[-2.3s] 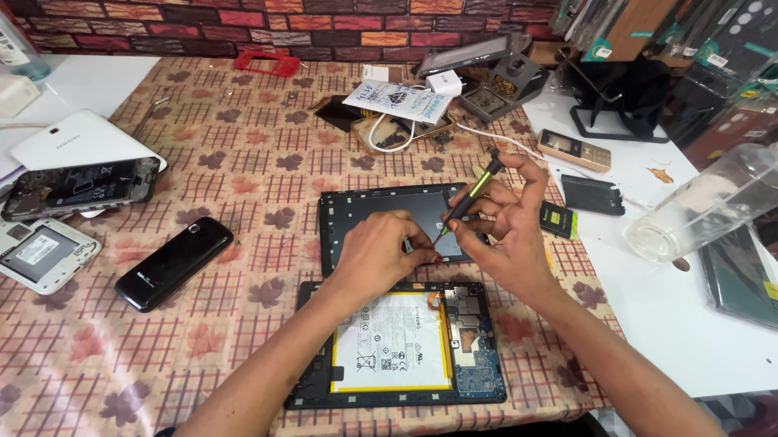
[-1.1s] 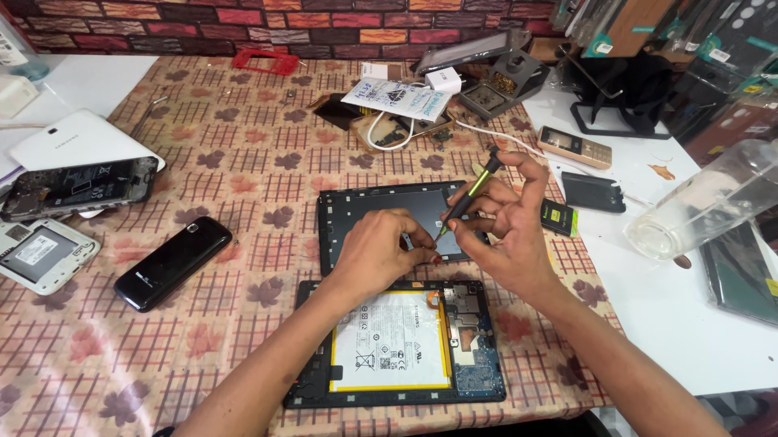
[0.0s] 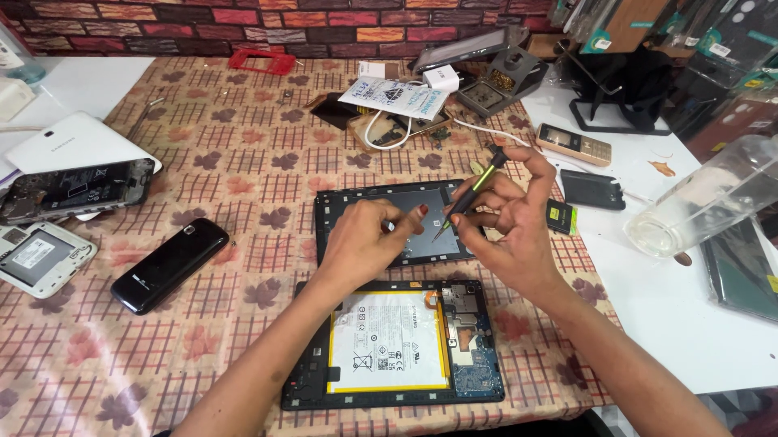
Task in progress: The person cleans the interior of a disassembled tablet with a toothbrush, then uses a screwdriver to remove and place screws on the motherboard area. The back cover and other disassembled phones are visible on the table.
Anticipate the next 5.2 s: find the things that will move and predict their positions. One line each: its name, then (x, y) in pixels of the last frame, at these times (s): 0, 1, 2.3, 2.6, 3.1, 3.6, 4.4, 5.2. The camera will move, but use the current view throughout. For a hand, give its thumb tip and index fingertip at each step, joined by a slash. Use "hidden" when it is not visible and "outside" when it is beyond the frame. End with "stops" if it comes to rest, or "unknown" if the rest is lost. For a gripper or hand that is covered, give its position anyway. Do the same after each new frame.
black and green precision screwdriver: (472, 192) (447, 206) (447, 215) (469, 204) (494, 240) (522, 262) (512, 296) (515, 304)
left hand: (422, 219)/(416, 232) (396, 246)/(403, 240) (398, 253)/(402, 249) (419, 277)/(431, 273) (446, 319)/(434, 293) (449, 331)/(431, 301) (445, 330)/(454, 297) (449, 330)/(459, 299)
right hand: (462, 219)/(505, 155) (437, 228)/(476, 174) (446, 238)/(464, 173) (464, 233)/(494, 164) (487, 268)/(523, 204) (513, 291)/(552, 230) (524, 317)/(545, 267) (521, 314)/(530, 284)

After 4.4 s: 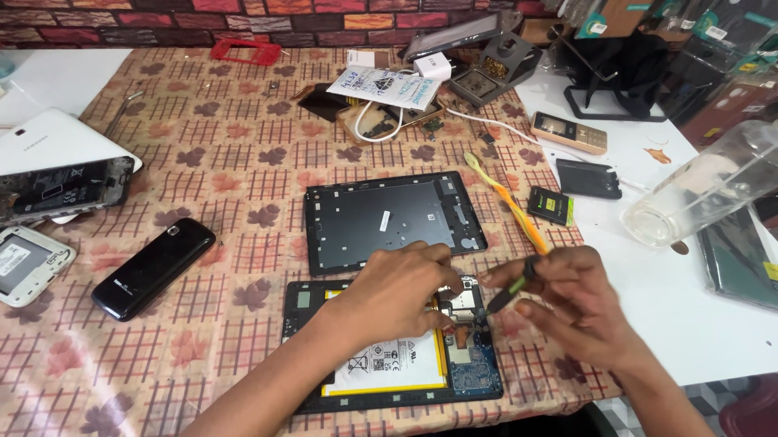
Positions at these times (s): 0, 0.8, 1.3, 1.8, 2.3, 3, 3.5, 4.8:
black and green precision screwdriver: (508, 293) (511, 300) (509, 298) (529, 277) (519, 270) (492, 209) (460, 204) (462, 206)
left hand: (440, 329)/(449, 294) (444, 329)/(454, 296) (385, 248)/(404, 231) (382, 257)/(402, 248) (389, 250)/(394, 250) (417, 254)/(415, 244) (407, 252)/(411, 244) (408, 257)/(417, 245)
right hand: (521, 314)/(541, 262) (517, 309)/(526, 280) (526, 310)/(546, 283) (503, 304)/(505, 275) (502, 290)/(528, 255) (483, 235)/(514, 178) (450, 224)/(484, 172) (451, 220)/(493, 175)

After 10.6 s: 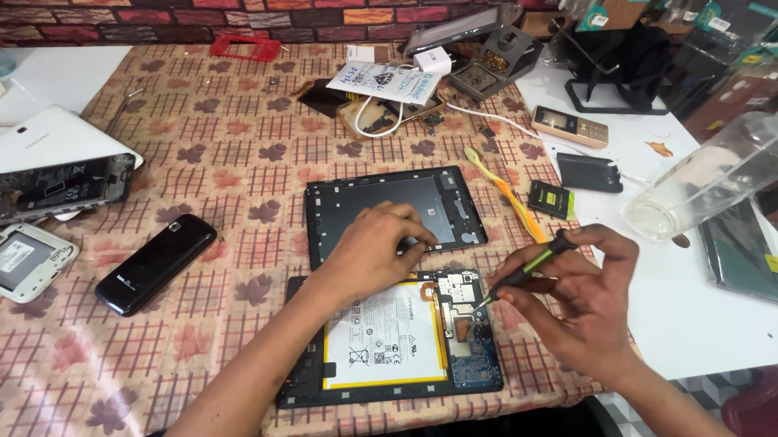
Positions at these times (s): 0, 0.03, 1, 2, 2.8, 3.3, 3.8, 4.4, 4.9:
black and green precision screwdriver: (523, 271) (522, 271) (472, 205) (467, 209) (520, 292) (497, 302) (502, 309) (507, 322) (526, 317)
left hand: (420, 254)/(428, 247) (418, 252)/(426, 246) (408, 255)/(417, 249) (406, 254)/(418, 247) (450, 322)/(458, 297) (453, 341)/(461, 306) (449, 329)/(455, 310) (445, 360)/(449, 354) (445, 354)/(448, 350)
right hand: (513, 291)/(564, 236) (511, 290)/(561, 235) (463, 221)/(506, 173) (456, 227)/(495, 177) (508, 313)/(557, 252) (491, 326)/(531, 262) (496, 329)/(541, 270) (499, 341)/(550, 289) (516, 338)/(576, 286)

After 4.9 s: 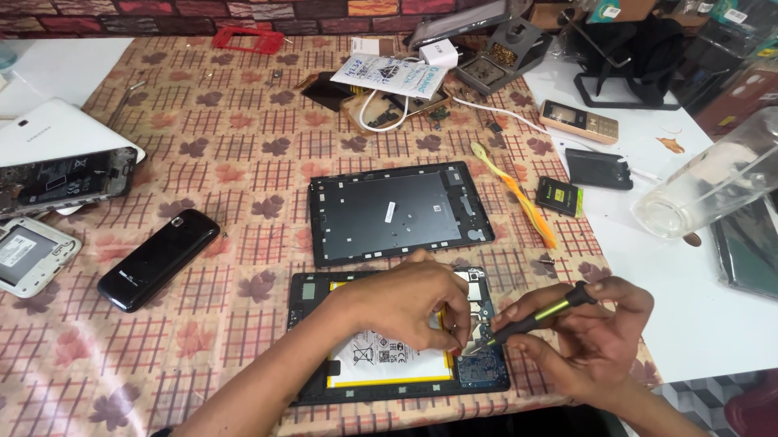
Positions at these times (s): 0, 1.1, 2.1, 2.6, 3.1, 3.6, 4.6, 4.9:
black and green precision screwdriver: (532, 319) (512, 378) (505, 344) (486, 324) (464, 221) (443, 188) (450, 189) (449, 191)
left hand: (449, 356)/(451, 351) (446, 357)/(454, 345) (435, 260)/(439, 252) (400, 204)/(400, 193) (392, 231)/(401, 226) (387, 233)/(397, 230) (396, 241)/(403, 236) (397, 241)/(404, 236)
right hand: (522, 340)/(584, 289) (506, 382)/(531, 365) (493, 357)/(513, 313) (490, 337)/(514, 291) (455, 249)/(480, 188) (434, 200)/(471, 155) (439, 206)/(478, 159) (437, 209)/(476, 162)

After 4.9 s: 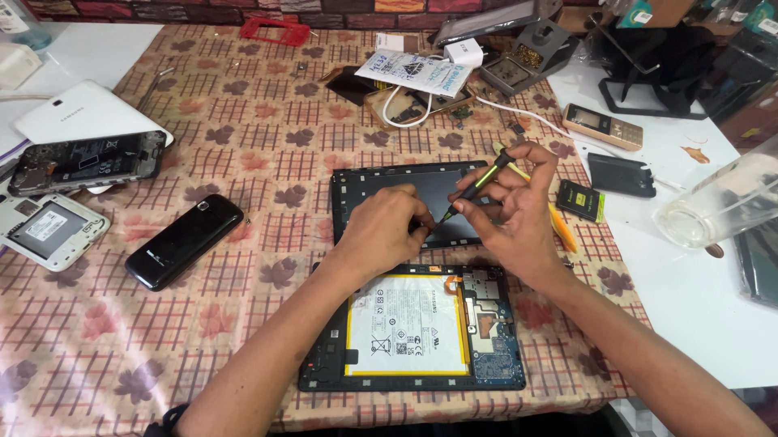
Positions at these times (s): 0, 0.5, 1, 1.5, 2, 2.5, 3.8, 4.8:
black and green precision screwdriver: (477, 186) (477, 187) (478, 186) (479, 187) (478, 188) (521, 166) (524, 344) outside
left hand: (420, 234)/(427, 228) (421, 235)/(426, 228) (422, 235)/(428, 228) (422, 235)/(431, 227) (422, 224)/(429, 219) (436, 236)/(440, 231) (469, 385)/(498, 334) (470, 394)/(512, 339)
right hand: (462, 203)/(506, 157) (462, 204)/(505, 157) (466, 204)/(508, 155) (467, 203)/(510, 156) (469, 206)/(509, 156) (510, 188)/(564, 122) (534, 377)/(540, 320) outside

